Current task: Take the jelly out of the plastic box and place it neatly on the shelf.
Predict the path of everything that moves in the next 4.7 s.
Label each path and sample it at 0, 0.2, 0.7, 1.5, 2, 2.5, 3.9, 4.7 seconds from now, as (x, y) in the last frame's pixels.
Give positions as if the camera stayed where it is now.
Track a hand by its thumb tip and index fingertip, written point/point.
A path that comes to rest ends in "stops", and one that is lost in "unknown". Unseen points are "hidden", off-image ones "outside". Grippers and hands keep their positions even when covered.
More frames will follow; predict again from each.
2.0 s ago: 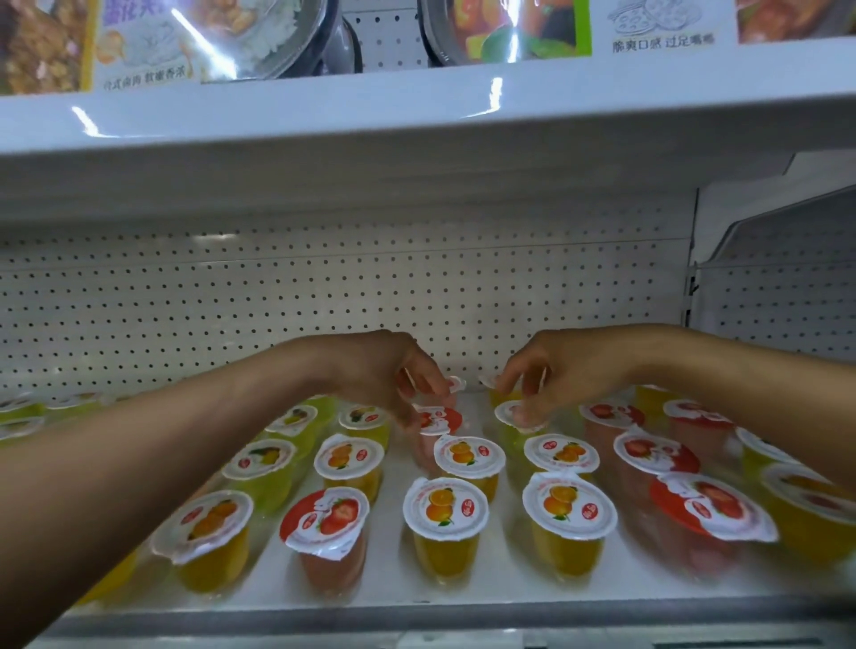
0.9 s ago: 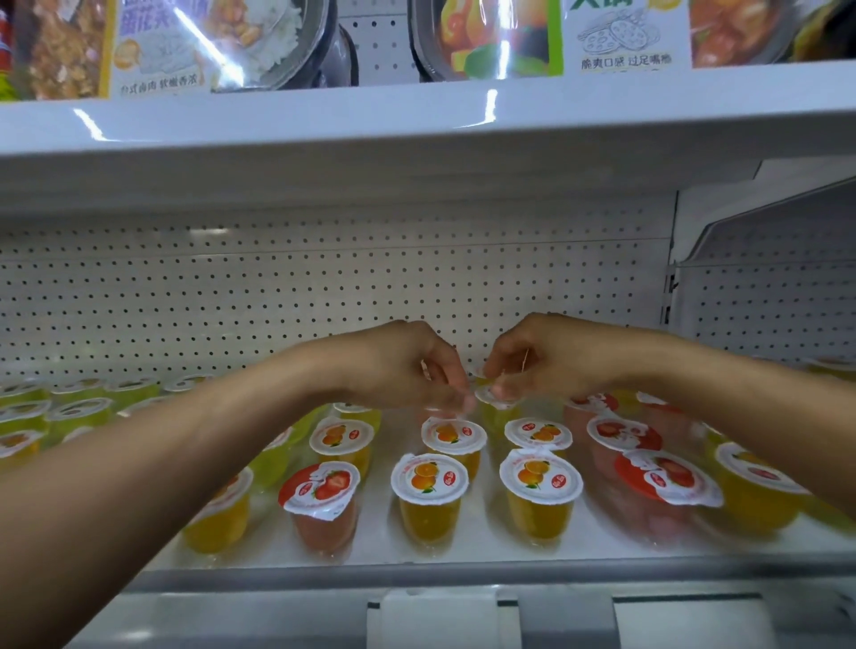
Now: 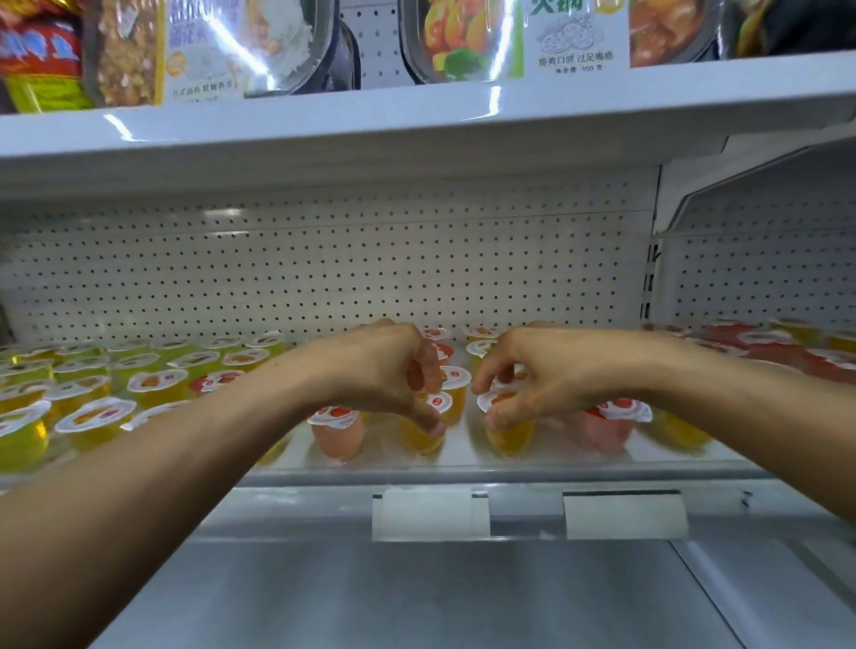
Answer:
left hand: (448, 431)/(438, 390) (450, 435)/(443, 395) (464, 368)/(465, 362) (444, 389)/(440, 377) (443, 386)/(438, 372) (474, 342)/(477, 337) (560, 340)/(552, 323) (558, 357)/(597, 340)
right hand: (478, 425)/(466, 393) (486, 430)/(473, 404) (497, 363)/(499, 359) (482, 380)/(482, 371) (467, 374)/(476, 366) (562, 298)/(555, 298) (577, 340)/(563, 324) (624, 349)/(611, 340)

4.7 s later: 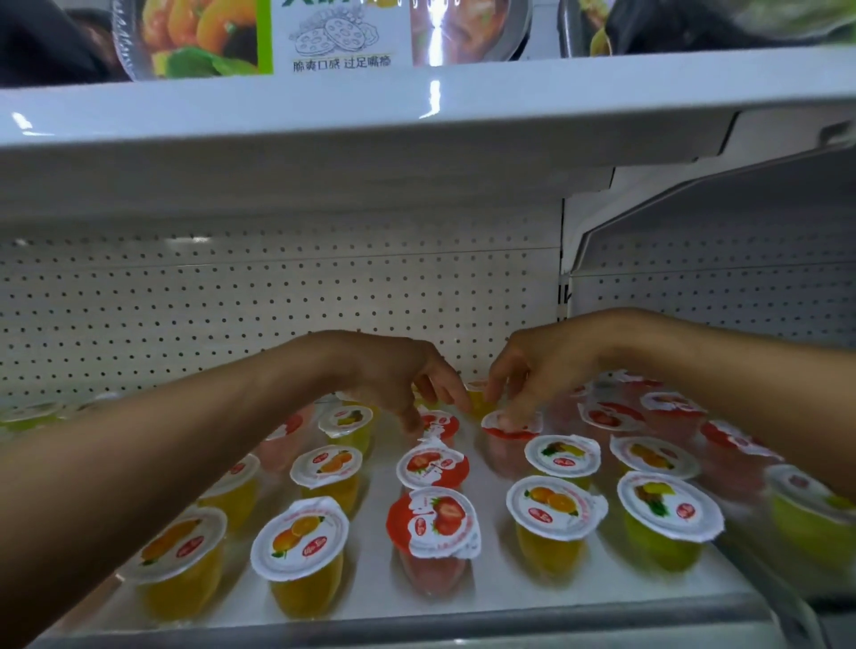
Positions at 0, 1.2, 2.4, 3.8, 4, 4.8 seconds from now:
strawberry jelly cup: (511, 440) (491, 431) (487, 418) stops
pineapple jelly cup: (562, 460) (562, 460) (512, 456) (506, 461) stops
left hand: (419, 434)/(472, 409) (422, 430)/(452, 396) (482, 477)/(451, 462) (481, 552)/(415, 505) (484, 556)/(429, 498) (557, 385)/(541, 379)
right hand: (492, 426)/(489, 409) (467, 419)/(473, 396) (508, 477)/(492, 445) (510, 547)/(540, 500) (504, 553)/(538, 499) (672, 388)/(653, 372)

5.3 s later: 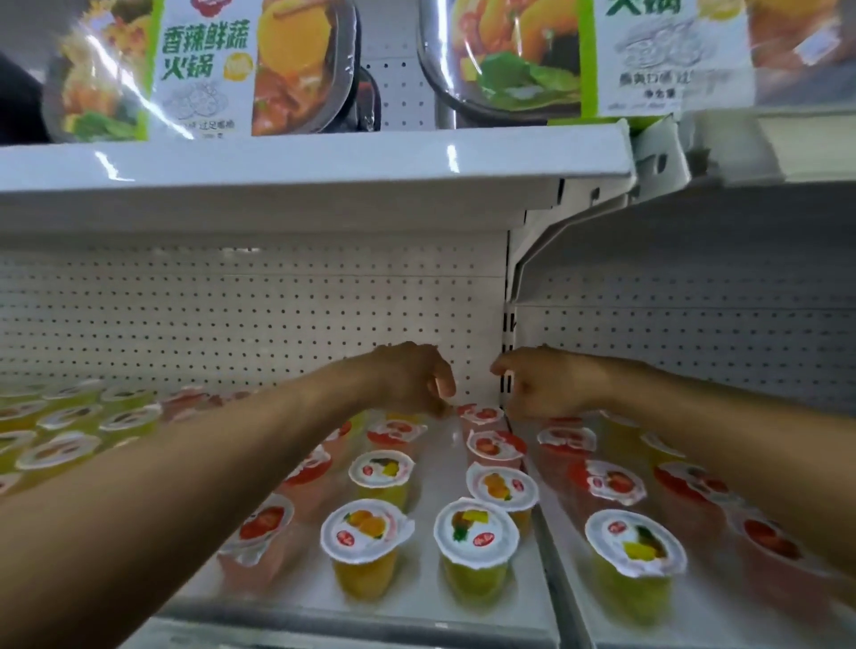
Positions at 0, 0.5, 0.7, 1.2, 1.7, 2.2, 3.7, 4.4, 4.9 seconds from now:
strawberry jelly cup: (480, 419) (480, 419) (477, 417) (463, 406) (460, 413) stops
strawberry jelly cup: (496, 451) (496, 451) (496, 451) (496, 451) (496, 451) (493, 448) (469, 435) stops
pineapple jelly cup: (476, 549) (476, 549) (476, 549) (476, 549) (476, 549) (476, 549) (476, 549) (476, 549) (496, 556)
left hand: (450, 414)/(455, 397) (440, 416)/(445, 405) (417, 395)/(427, 384) (410, 421)/(421, 411) (423, 415)/(423, 412) (414, 439)/(415, 427) (393, 487)/(407, 461) (417, 497)/(412, 490) (401, 553)/(411, 516)
right hand: (503, 410)/(489, 369) (500, 405)/(490, 389) (470, 407)/(472, 385) (450, 431)/(446, 399) (458, 406)/(485, 401) (467, 459)/(490, 444) (479, 507)/(444, 462) (428, 505)/(440, 490) (463, 578)/(452, 523)

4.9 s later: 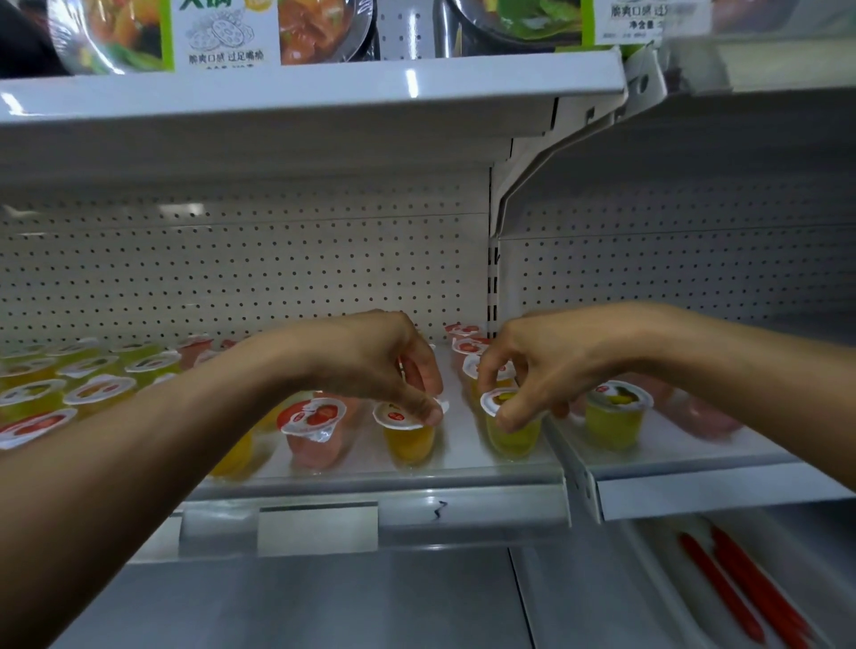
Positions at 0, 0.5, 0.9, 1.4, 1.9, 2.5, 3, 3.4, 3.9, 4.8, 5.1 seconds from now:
left hand: (445, 419)/(444, 399) (466, 338)/(474, 341) (491, 321)/(488, 312) (493, 334)/(482, 325) (492, 337)/(483, 327) (504, 336)/(505, 334) (522, 335)/(527, 334) (569, 361)/(566, 361) (589, 387)/(573, 367) (575, 406)/(539, 380) (596, 406)/(559, 374)
right hand: (494, 430)/(477, 401) (557, 303)/(547, 296) (531, 327)/(519, 310) (513, 336)/(516, 327) (508, 335)/(516, 328) (538, 353)/(542, 346) (541, 331)/(543, 325) (571, 370)/(578, 362) (569, 358)/(585, 351) (603, 424)/(606, 410) (617, 431)/(591, 391)

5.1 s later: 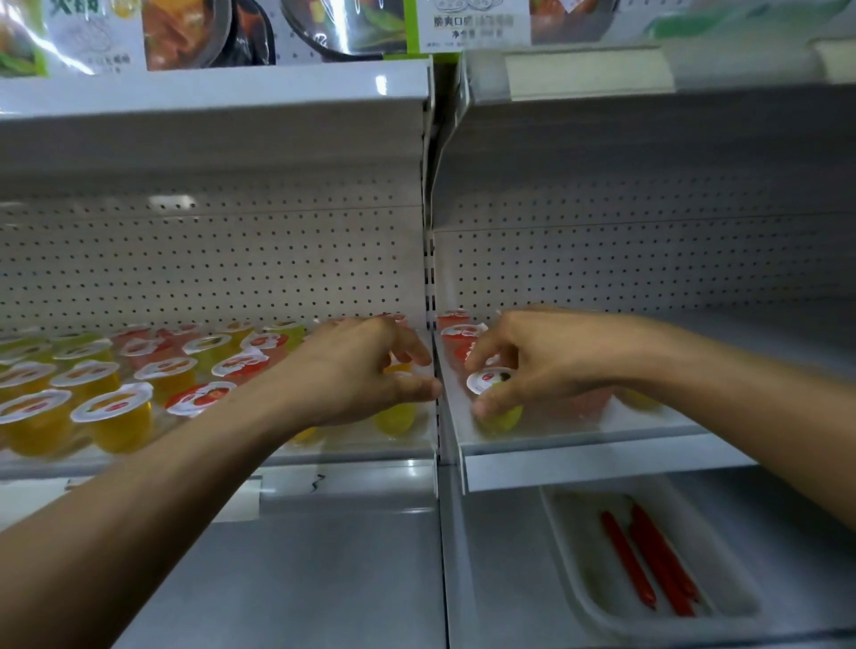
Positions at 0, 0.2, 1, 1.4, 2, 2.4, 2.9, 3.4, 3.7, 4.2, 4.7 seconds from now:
orange jelly cup: (544, 329) (544, 329) (544, 329) (544, 329) (544, 329) (543, 330) (519, 331) (524, 326) stops
left hand: (450, 386)/(435, 358) (454, 383)/(438, 359) (475, 306)/(474, 294) (475, 311)/(472, 309) (482, 307)/(477, 299) (478, 327)/(486, 329) (470, 329)/(483, 332) (521, 329)/(529, 325) (531, 344)/(551, 346) (522, 348)/(552, 347) (527, 351)/(550, 348)
right hand: (466, 409)/(462, 373) (477, 416)/(464, 378) (517, 299)/(517, 293) (507, 327)/(508, 315) (496, 301)/(500, 289) (540, 332)/(520, 323) (511, 329)/(497, 318) (537, 326)/(538, 323) (561, 369)/(564, 345) (567, 398)/(557, 361) (561, 397)/(557, 364)

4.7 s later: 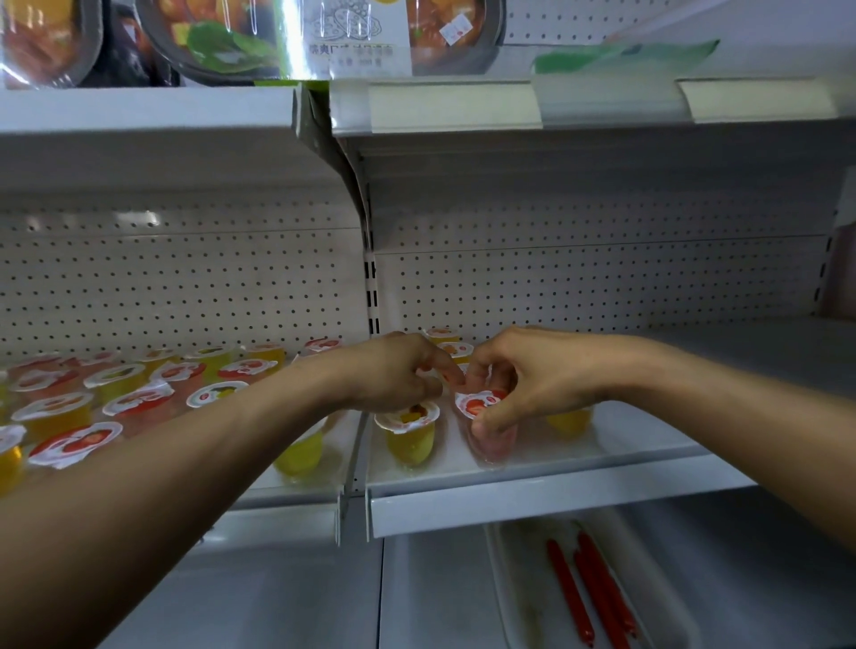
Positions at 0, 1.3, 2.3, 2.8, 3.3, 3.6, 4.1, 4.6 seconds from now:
strawberry jelly cup: (546, 369) (546, 369) (546, 369) (546, 369) (548, 368) (530, 371) (519, 369) (519, 369)
left hand: (443, 383)/(470, 379) (433, 369)/(440, 365) (445, 346)/(458, 343) (447, 346)/(460, 343) (461, 341)/(475, 338) (453, 359)/(474, 353) (451, 363)/(449, 356) (465, 414)/(446, 379)
right hand: (466, 434)/(470, 397) (468, 438)/(449, 392) (502, 350)/(502, 331) (484, 350)/(485, 338) (522, 367)/(538, 357) (511, 371)/(518, 358) (497, 348)/(515, 334) (546, 434)/(528, 387)

